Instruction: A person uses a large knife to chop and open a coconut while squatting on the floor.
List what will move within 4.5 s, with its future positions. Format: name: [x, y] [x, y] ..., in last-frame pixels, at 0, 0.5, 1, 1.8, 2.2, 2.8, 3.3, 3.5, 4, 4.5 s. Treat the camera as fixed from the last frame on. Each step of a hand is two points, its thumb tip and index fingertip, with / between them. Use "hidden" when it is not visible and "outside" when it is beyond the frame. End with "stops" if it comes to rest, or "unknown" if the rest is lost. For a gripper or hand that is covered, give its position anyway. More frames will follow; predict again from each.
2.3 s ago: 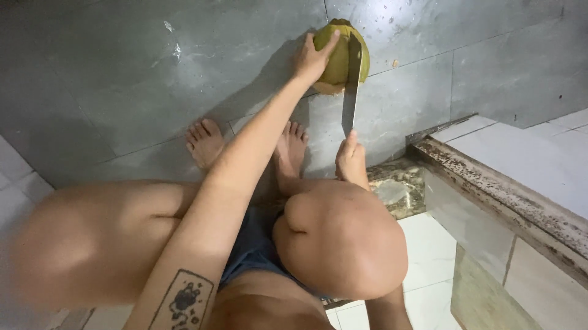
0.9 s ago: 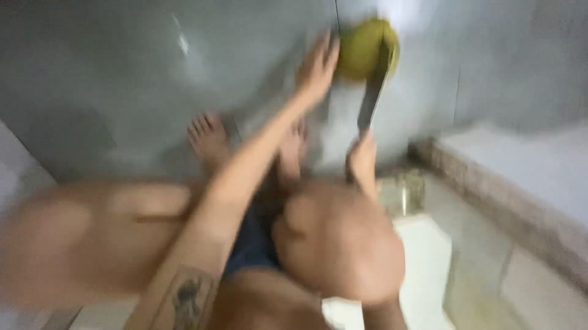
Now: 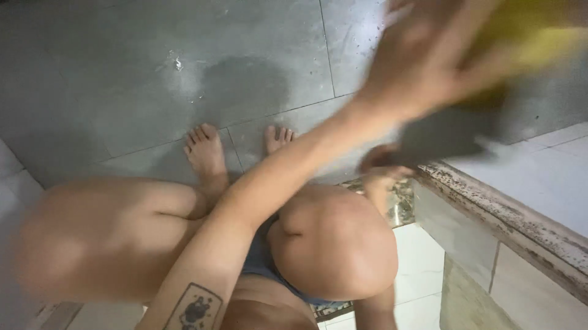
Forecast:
green coconut: [519, 44] [365, 62] [368, 56] [336, 90] [340, 76] [338, 77] [342, 79] [342, 78] [345, 73] [342, 78]
steel cleaver: [450, 133] [366, 98] [376, 90] [348, 116] [351, 95] [349, 100] [354, 102] [353, 94] [363, 87] [357, 98]
right hand: [431, 167]/[417, 149] [361, 131]/[346, 157] [370, 123]/[350, 152] [355, 150]/[345, 181] [353, 132]/[346, 163] [351, 136]/[349, 165] [349, 135]/[338, 163] [355, 124]/[350, 160] [367, 112]/[362, 149] [358, 127]/[348, 160]

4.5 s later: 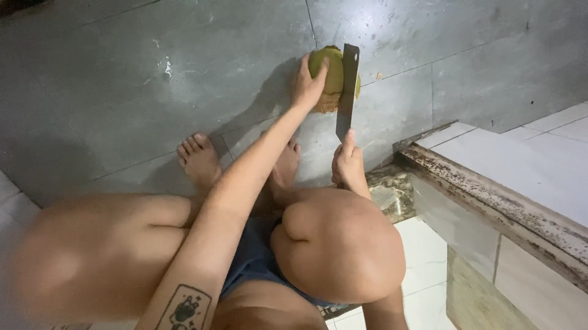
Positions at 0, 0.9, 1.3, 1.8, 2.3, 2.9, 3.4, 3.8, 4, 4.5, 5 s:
green coconut: [333, 78] [326, 69] [326, 69] [330, 80] [336, 76] [344, 73] [333, 81] [329, 91] [333, 86] stops
steel cleaver: [347, 100] [343, 105] [344, 105] [340, 109] [546, 167] [356, 110] [343, 111] [345, 115] [347, 113] [345, 110] [358, 106]
left hand: [326, 57]/[309, 52] [411, 52]/[404, 39] [405, 60]/[401, 51] [329, 68]/[299, 69] unknown
right hand: [350, 129]/[343, 163] [348, 120]/[343, 151] [349, 122]/[344, 155] [321, 147]/[324, 167] [469, 131]/[465, 144] [340, 143]/[340, 154] [333, 155]/[334, 172] [339, 157]/[343, 172] [341, 156]/[347, 171] [334, 147]/[349, 161] [346, 142]/[370, 160]

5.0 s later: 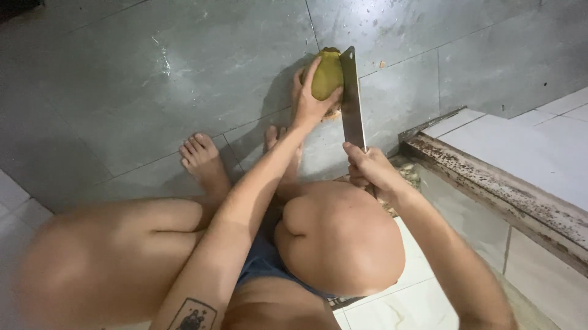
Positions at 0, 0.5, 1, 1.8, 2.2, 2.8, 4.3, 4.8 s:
green coconut: [331, 82] [336, 86] [336, 84] [338, 80] [333, 80] [334, 85] [327, 102] [330, 104]
steel cleaver: [354, 107] [378, 122] [391, 111] [394, 100] [388, 101] [382, 111] [351, 161] [344, 163]
left hand: [341, 92]/[319, 60] [350, 108]/[337, 67] [349, 106]/[336, 68] [345, 93]/[332, 59] [339, 89]/[328, 57] [334, 90]/[329, 59] [332, 104]/[309, 73] [327, 120]/[315, 81]
right hand: [343, 144]/[368, 162] [396, 145]/[392, 174] [419, 133]/[422, 156] [425, 116]/[428, 142] [420, 119]/[421, 145] [412, 131]/[412, 154] [362, 196]/[368, 204] [354, 186]/[360, 191]

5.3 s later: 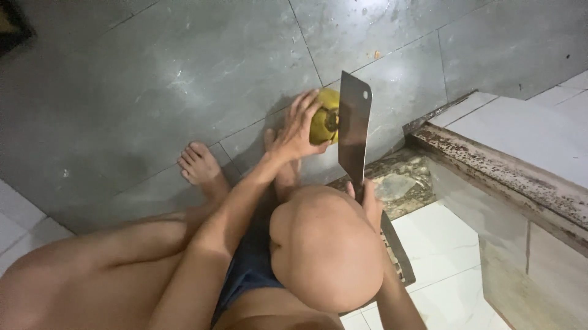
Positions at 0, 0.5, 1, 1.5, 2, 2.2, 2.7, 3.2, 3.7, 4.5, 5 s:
green coconut: [327, 116] [328, 113] [353, 109] [357, 101] [338, 83] [338, 80] [336, 79] [343, 81] [336, 78] [336, 80] [339, 82]
steel cleaver: [355, 133] [361, 123] [388, 106] [388, 92] [381, 54] [394, 58] [367, 93] [371, 83] [369, 79] [359, 82] [481, 172]
left hand: [331, 140]/[322, 99] [335, 136]/[312, 107] [348, 129]/[337, 81] [363, 109]/[338, 71] [337, 81]/[315, 57] [334, 71]/[312, 55] [335, 68]/[309, 56] [340, 71]/[317, 56] [341, 76]/[313, 55] [345, 84]/[314, 55] [344, 84]/[314, 56]
right hand: [350, 184]/[357, 188] [352, 176]/[354, 179] [372, 152]/[376, 158] [372, 136]/[374, 147] [361, 111]/[361, 119] [370, 119]/[368, 127] [351, 151]/[353, 167] [350, 134]/[347, 155] [344, 138]/[346, 161] [337, 139]/[339, 162] [357, 148]/[350, 161]

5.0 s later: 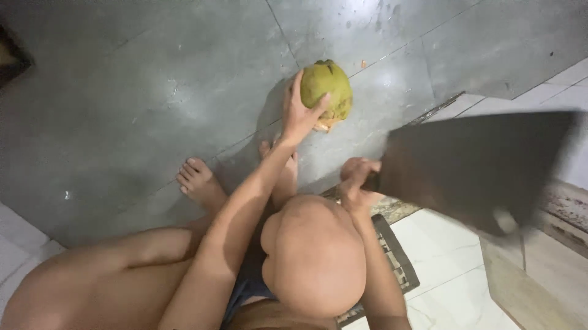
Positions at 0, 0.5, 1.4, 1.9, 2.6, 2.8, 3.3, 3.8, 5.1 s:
green coconut: [326, 93] [328, 90] [331, 89] [338, 90] [341, 92] [339, 92] [338, 89] [342, 81] [339, 68]
steel cleaver: [469, 171] [359, 94] [425, 106] [365, 86] [375, 92] [369, 99] [368, 93] [375, 84] [360, 118]
left hand: [330, 95]/[301, 70] [331, 94]/[305, 68] [328, 91]/[310, 67] [340, 89]/[322, 64] [342, 95]/[324, 68] [339, 93]/[323, 67] [340, 87]/[322, 65] [344, 74]/[325, 60] [419, 43]/[411, 33]
right hand: [348, 155]/[342, 168] [337, 148]/[338, 172] [347, 145]/[343, 167] [338, 142]/[338, 165] [345, 145]/[342, 167] [342, 150]/[343, 172] [341, 146]/[339, 167] [341, 139]/[344, 163] [346, 133]/[351, 153]

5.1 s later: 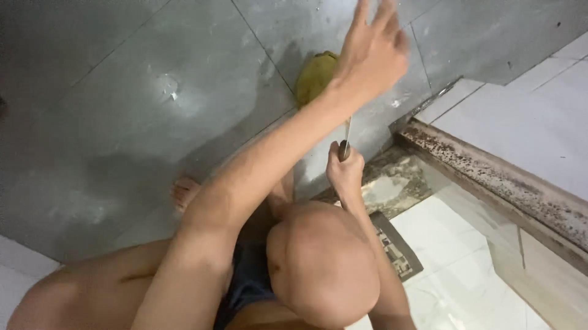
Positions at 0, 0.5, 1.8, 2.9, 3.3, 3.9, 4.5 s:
green coconut: [319, 80] [323, 82] [285, 68] [247, 66] [233, 65] [291, 40] [289, 82]
steel cleaver: [348, 126] [360, 85] [326, 88] [267, 83] [265, 77] [352, 76] [321, 87]
left hand: [405, 48]/[395, 37] [329, 70]/[303, 74] [282, 75]/[252, 44] [248, 66]/[218, 42] [255, 100]/[226, 37] [302, 104]/[249, 0] [300, 107]/[275, 55]
right hand: [334, 143]/[340, 164] [331, 146]/[333, 169] [312, 148]/[321, 169] [277, 144]/[291, 163] [275, 142]/[290, 160] [316, 153]/[325, 175] [310, 148]/[314, 171]

